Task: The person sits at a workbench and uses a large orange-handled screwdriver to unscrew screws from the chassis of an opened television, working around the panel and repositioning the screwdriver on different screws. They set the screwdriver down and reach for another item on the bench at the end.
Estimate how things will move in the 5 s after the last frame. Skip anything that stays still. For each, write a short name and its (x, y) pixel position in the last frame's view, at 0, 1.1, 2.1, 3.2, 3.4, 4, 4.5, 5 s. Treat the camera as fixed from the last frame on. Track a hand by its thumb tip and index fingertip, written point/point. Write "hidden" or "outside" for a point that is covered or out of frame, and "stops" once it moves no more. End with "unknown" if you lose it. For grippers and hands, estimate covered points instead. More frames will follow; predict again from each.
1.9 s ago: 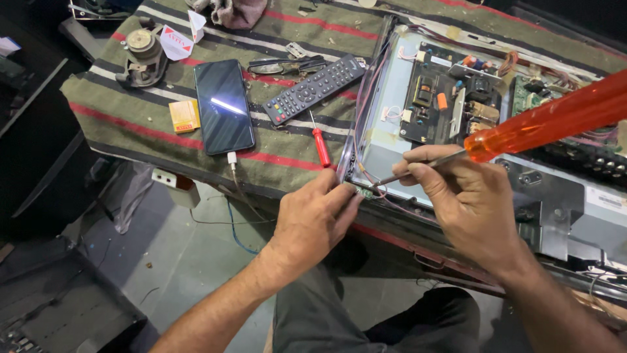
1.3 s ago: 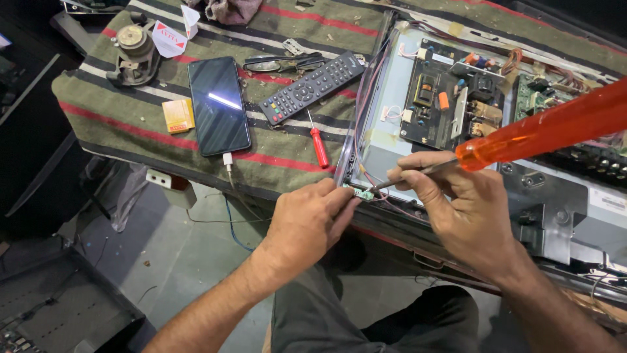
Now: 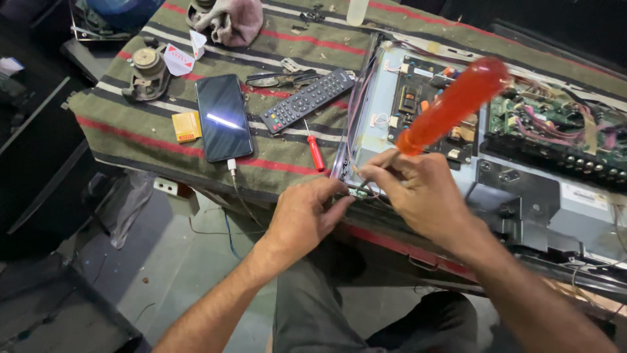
large orange-handled screwdriver: (412, 141) (397, 134) (400, 135) (398, 142) (395, 137) (436, 128) (427, 134) (427, 133)
left hand: (349, 203)/(346, 191) (348, 200)/(343, 193) (346, 201)/(341, 193) (342, 182)/(340, 168) (343, 181)/(340, 168) (354, 203)/(347, 190) (357, 200)/(353, 187) (353, 134)/(358, 128)
right hand: (368, 170)/(364, 170) (361, 169)/(358, 166) (364, 168)/(360, 164) (383, 161)/(383, 112) (387, 152)/(375, 125) (411, 137)/(405, 131) (413, 154)/(388, 144) (430, 132)/(417, 102)

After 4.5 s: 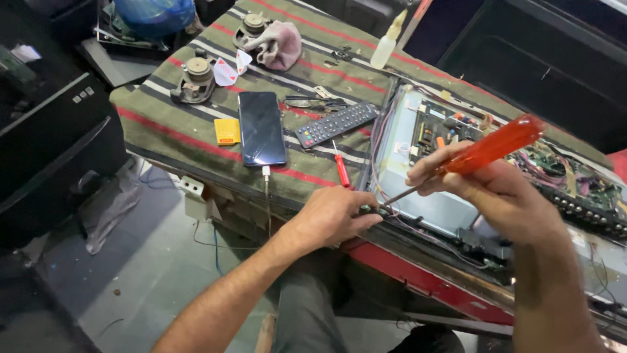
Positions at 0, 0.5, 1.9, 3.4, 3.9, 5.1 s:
large orange-handled screwdriver: (458, 165) (456, 164) (457, 186) (460, 172) (447, 173) (445, 169)
left hand: (378, 220)/(372, 208) (378, 160)/(380, 156) (389, 112)/(390, 111) (376, 170)/(383, 158) (376, 172)/(382, 154) (321, 57)/(332, 48)
right hand: (444, 180)/(424, 170) (459, 164)/(448, 139) (444, 193)/(431, 182) (438, 179)/(429, 164) (435, 185)/(420, 168) (425, 179)/(425, 154)

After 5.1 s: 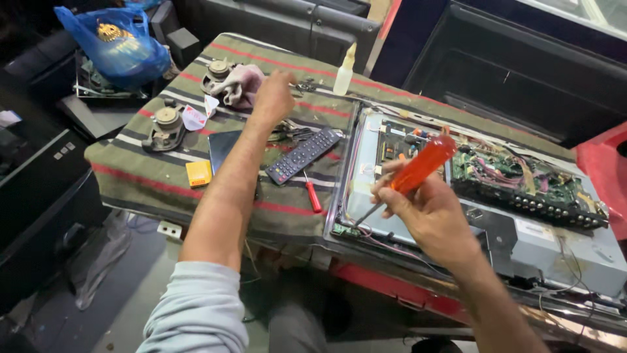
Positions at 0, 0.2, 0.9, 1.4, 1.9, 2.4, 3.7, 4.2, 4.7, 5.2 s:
large orange-handled screwdriver: (403, 184) (408, 192) (410, 197) (408, 200) (408, 201) (404, 200) (408, 199) (408, 190) (385, 189) (426, 194)
left hand: (286, 90)/(296, 81) (294, 92)/(305, 76) (285, 84)/(294, 84) (314, 95)/(313, 85) (288, 85)/(300, 83) (307, 85)/(301, 82) (306, 90)/(305, 85) (283, 54)/(286, 58) (301, 70)/(298, 68) (299, 73)/(308, 71)
right hand: (386, 196)/(382, 173) (392, 202)/(382, 192) (394, 207)/(383, 191) (391, 212)/(382, 191) (392, 212)/(382, 193) (387, 212)/(380, 193) (390, 210)/(384, 190) (405, 196)/(391, 176) (374, 202)/(366, 189) (424, 199)/(409, 182)

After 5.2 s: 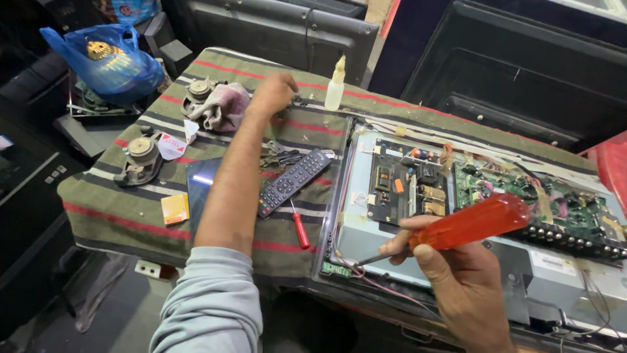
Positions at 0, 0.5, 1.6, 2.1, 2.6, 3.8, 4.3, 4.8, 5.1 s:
large orange-handled screwdriver: (423, 240) (443, 253) outside outside outside outside outside outside outside
left hand: (290, 88)/(300, 86) (263, 101)/(281, 101) (269, 112)/(278, 111) (263, 107)/(274, 107) (268, 115)/(266, 111) (255, 99)/(250, 109) (348, 150)/(348, 158) (454, 302)/(466, 310) (464, 302)/(471, 316)
right hand: (421, 247)/(404, 224) (442, 256)/(430, 230) outside/(577, 330) outside outside outside outside outside outside

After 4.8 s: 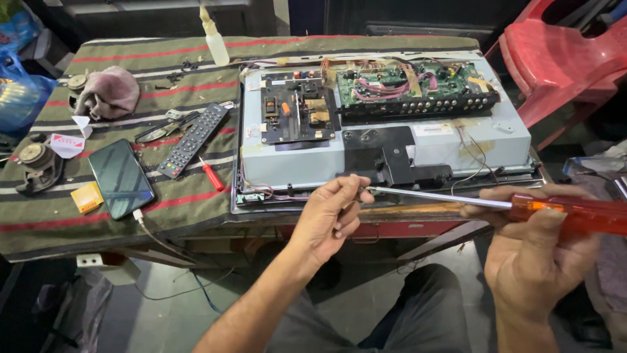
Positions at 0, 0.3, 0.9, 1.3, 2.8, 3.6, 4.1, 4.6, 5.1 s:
large orange-handled screwdriver: (523, 207) (517, 206) (497, 195) (512, 167) (399, 55) (398, 55) (395, 58) stops
small dark screw: (368, 188) (369, 189) (375, 202) (383, 199) (367, 134) (366, 133) (367, 134) hidden hidden
left hand: (350, 180)/(363, 184) (356, 177)/(369, 187) (363, 186)/(373, 200) (371, 181)/(386, 197) (360, 171)/(358, 150) (361, 164)/(359, 143) (360, 158)/(362, 141) (379, 126)/(366, 116) (378, 124)/(372, 118)
right hand: (553, 211)/(540, 202) (545, 211)/(541, 195) (497, 204)/(508, 170) (448, 178)/(433, 180) (372, 84)/(375, 92) (370, 85)/(386, 96) (368, 89)/(370, 97) (365, 90)/(375, 103) (371, 85)/(383, 95)

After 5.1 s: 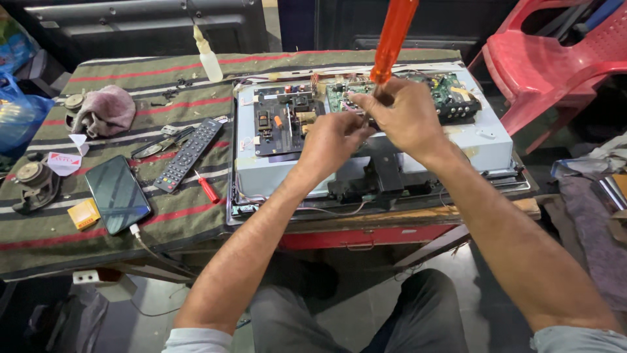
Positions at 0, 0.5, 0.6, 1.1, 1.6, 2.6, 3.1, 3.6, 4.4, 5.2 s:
large orange-handled screwdriver: (380, 74) (375, 77) (379, 75) (378, 75) (377, 75) (371, 73) (382, 72) (382, 63) (373, 78) (395, 69)
small dark screw: hidden hidden hidden hidden hidden (357, 147) (356, 144) (356, 143) (356, 147) (343, 146)
left hand: (368, 134)/(362, 128) (367, 130)/(364, 128) (368, 128)/(368, 127) (372, 125)/(370, 127) (367, 127)/(370, 126) (363, 131)/(361, 134) (341, 115)/(349, 114) (308, 123)/(319, 114) (312, 149)/(321, 153) (163, 140)/(160, 139)
right hand: (359, 97)/(371, 107) (357, 97)/(364, 101) (360, 99)/(358, 101) (358, 94)/(359, 100) (358, 99)/(368, 104) (358, 97)/(356, 89) (369, 84)/(362, 75) (366, 69)/(365, 74) (360, 102)/(356, 109) (365, 96)/(361, 107)

